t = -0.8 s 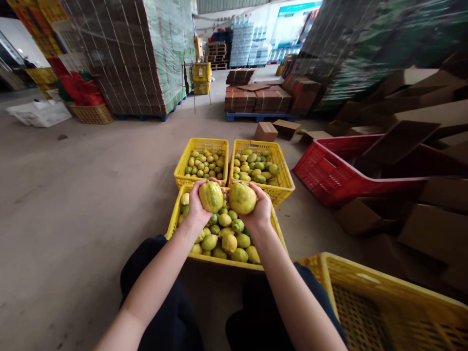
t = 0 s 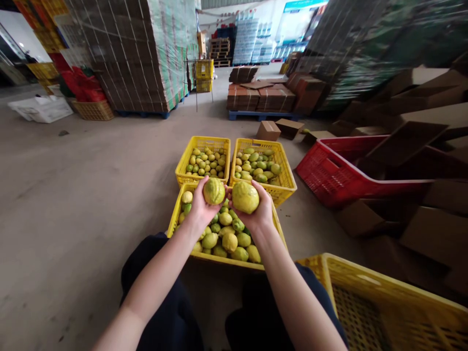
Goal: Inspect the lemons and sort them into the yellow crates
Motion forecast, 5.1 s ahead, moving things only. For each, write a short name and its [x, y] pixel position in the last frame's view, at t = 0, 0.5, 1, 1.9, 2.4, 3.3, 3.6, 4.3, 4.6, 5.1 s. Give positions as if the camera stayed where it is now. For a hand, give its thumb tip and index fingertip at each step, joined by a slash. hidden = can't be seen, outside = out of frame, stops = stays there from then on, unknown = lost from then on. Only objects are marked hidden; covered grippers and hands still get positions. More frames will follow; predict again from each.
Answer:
yellow ridged lemon: [214, 191] [212, 190] [210, 191] [215, 186] [211, 186] [218, 181] [217, 182] [216, 181] [217, 181] [212, 177]
large green-yellow lemon: [245, 197] [250, 195] [246, 197] [242, 196] [239, 197] [241, 184] [240, 184] [238, 185] [237, 185] [238, 181]
left hand: [209, 176]/[218, 179] [205, 177]/[211, 174] [204, 180]/[214, 179] [206, 181]/[218, 180] [204, 177]/[215, 177] [228, 190]/[220, 171] [228, 191]/[220, 171] [225, 191]/[220, 171] [222, 190]/[222, 172] [216, 177]/[206, 165]
right hand: [249, 181]/[243, 182] [257, 180]/[257, 181] [249, 190]/[243, 184] [248, 188]/[237, 186] [243, 188]/[241, 186] [229, 191]/[244, 172] [228, 192]/[244, 172] [227, 193]/[242, 174] [227, 193]/[242, 174] [237, 184]/[247, 173]

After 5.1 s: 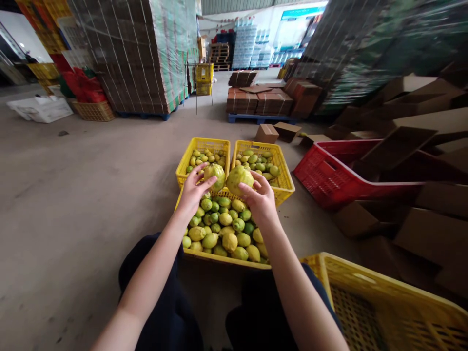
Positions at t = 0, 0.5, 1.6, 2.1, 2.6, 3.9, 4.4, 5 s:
yellow ridged lemon: [214, 176] [215, 177] [201, 178] [201, 178] [212, 182] [214, 180] [216, 178] [211, 184]
large green-yellow lemon: [240, 180] [234, 184] [222, 201] [245, 189] [240, 186] [245, 182] [244, 182] [248, 191]
left hand: [218, 177]/[209, 165] [208, 172]/[211, 170] [192, 167]/[202, 165] [192, 168]/[210, 167] [203, 171]/[217, 170] [227, 187]/[209, 171] [220, 178]/[214, 169] [204, 170]/[219, 171]
right hand: [239, 183]/[248, 173] [238, 183]/[242, 179] [215, 203]/[221, 191] [252, 175]/[241, 180] [250, 173]/[240, 176] [234, 189]/[251, 175] [245, 179]/[247, 174] [256, 174]/[240, 175]

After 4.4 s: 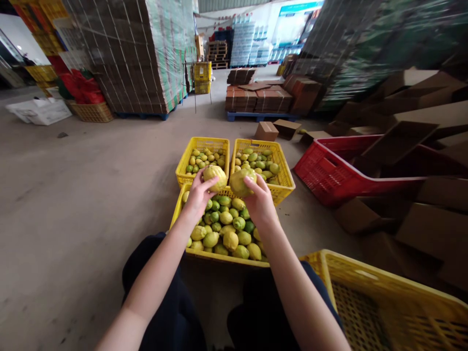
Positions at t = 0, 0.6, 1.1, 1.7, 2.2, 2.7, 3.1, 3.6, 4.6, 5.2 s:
yellow ridged lemon: [214, 177] [209, 183] [212, 188] [219, 189] [220, 189] [218, 198] [232, 273] hidden hidden hidden
large green-yellow lemon: [243, 181] [247, 190] [257, 189] [244, 191] [247, 191] [258, 190] [283, 199] [279, 201] hidden hidden
left hand: [219, 177]/[213, 169] [203, 170]/[218, 170] [205, 174]/[209, 170] [213, 178]/[216, 175] [214, 178]/[215, 174] [212, 189]/[218, 187] [240, 258]/[238, 261] [202, 161]/[207, 165] [182, 200]/[182, 207] [187, 215]/[185, 216]
right hand: [243, 177]/[245, 173] [255, 172]/[239, 174] [269, 177]/[255, 171] [253, 185]/[250, 177] [255, 185]/[253, 176] [267, 186]/[267, 175] [291, 194]/[290, 179] [287, 197]/[285, 184] unknown

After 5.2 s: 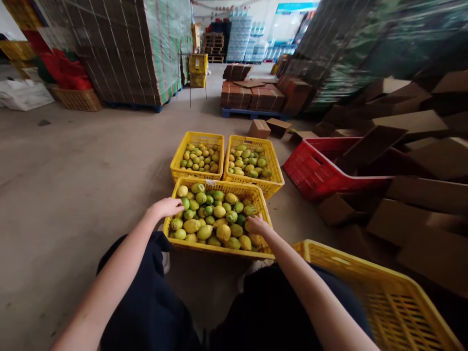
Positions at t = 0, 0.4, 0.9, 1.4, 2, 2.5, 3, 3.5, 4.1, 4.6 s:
long bumpy yellow lemon: [192, 225] [192, 225] [192, 225] [195, 225] [207, 181] [195, 193] [216, 201] [219, 203] stops
round yellow lemon: [251, 226] [251, 227] [300, 196] [258, 210] [259, 188] [242, 196] [241, 206] stops
left hand: [183, 208]/[182, 209] [186, 214]/[183, 213] [196, 222]/[192, 221] [213, 229]/[207, 225] [204, 175]/[209, 172] [187, 174]/[202, 180] [212, 192]/[225, 194] [213, 196]/[227, 193] [217, 203]/[231, 196] [218, 200]/[231, 194]
right hand: [245, 221]/[247, 218] [244, 227]/[246, 219] [317, 180]/[298, 178] [263, 188]/[256, 191] [263, 183]/[263, 181] [235, 198]/[242, 188] [253, 193]/[235, 195] unknown

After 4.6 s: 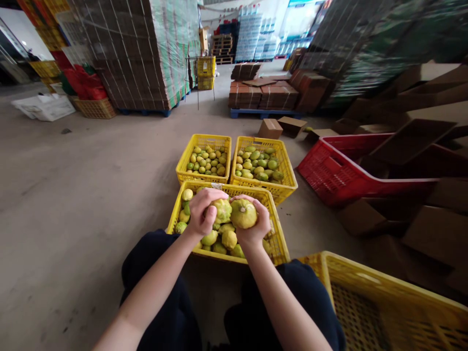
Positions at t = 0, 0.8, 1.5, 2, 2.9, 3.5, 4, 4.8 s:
long bumpy yellow lemon: [221, 210] [214, 198] [212, 198] [213, 201] [222, 209] [221, 209] [219, 202] [211, 196]
round yellow lemon: [244, 214] [240, 201] [245, 201] [243, 202] [248, 209] [247, 210] [244, 205] [239, 199]
left hand: [213, 207]/[229, 200] [208, 185]/[214, 185] [204, 189]/[211, 187] [208, 189]/[216, 189] [213, 194]/[232, 194] [213, 193]/[231, 199] [209, 183]/[215, 187] [199, 182]/[211, 183]
right hand: [255, 204]/[240, 202] [247, 190]/[242, 190] [251, 196]/[241, 190] [248, 197]/[239, 193] [262, 199]/[242, 194] [261, 200]/[241, 196] unknown

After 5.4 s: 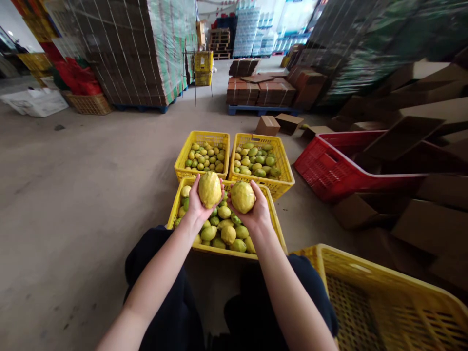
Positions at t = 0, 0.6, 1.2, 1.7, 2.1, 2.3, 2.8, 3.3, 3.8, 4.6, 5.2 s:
round yellow lemon: [243, 197] [244, 199] [240, 201] [235, 204] [235, 204] [235, 204] [246, 196] [245, 193] [250, 189] [245, 192] [245, 186]
left hand: [201, 174]/[215, 175] [204, 174]/[213, 173] [205, 180]/[218, 181] [199, 185]/[211, 185] [200, 186]/[211, 186] [200, 186]/[211, 186] [200, 178]/[208, 177] [213, 175]/[216, 176] [230, 202]/[217, 175] [232, 206]/[224, 180] [196, 174]/[212, 176]
right hand: [248, 181]/[241, 183] [251, 182]/[243, 180] [243, 186]/[240, 184] [239, 194]/[235, 191] [240, 195]/[234, 191] [240, 195]/[234, 191] [253, 186]/[251, 187] [242, 189]/[246, 185] [235, 198]/[252, 178] [235, 203]/[246, 181] [235, 185]/[250, 179]

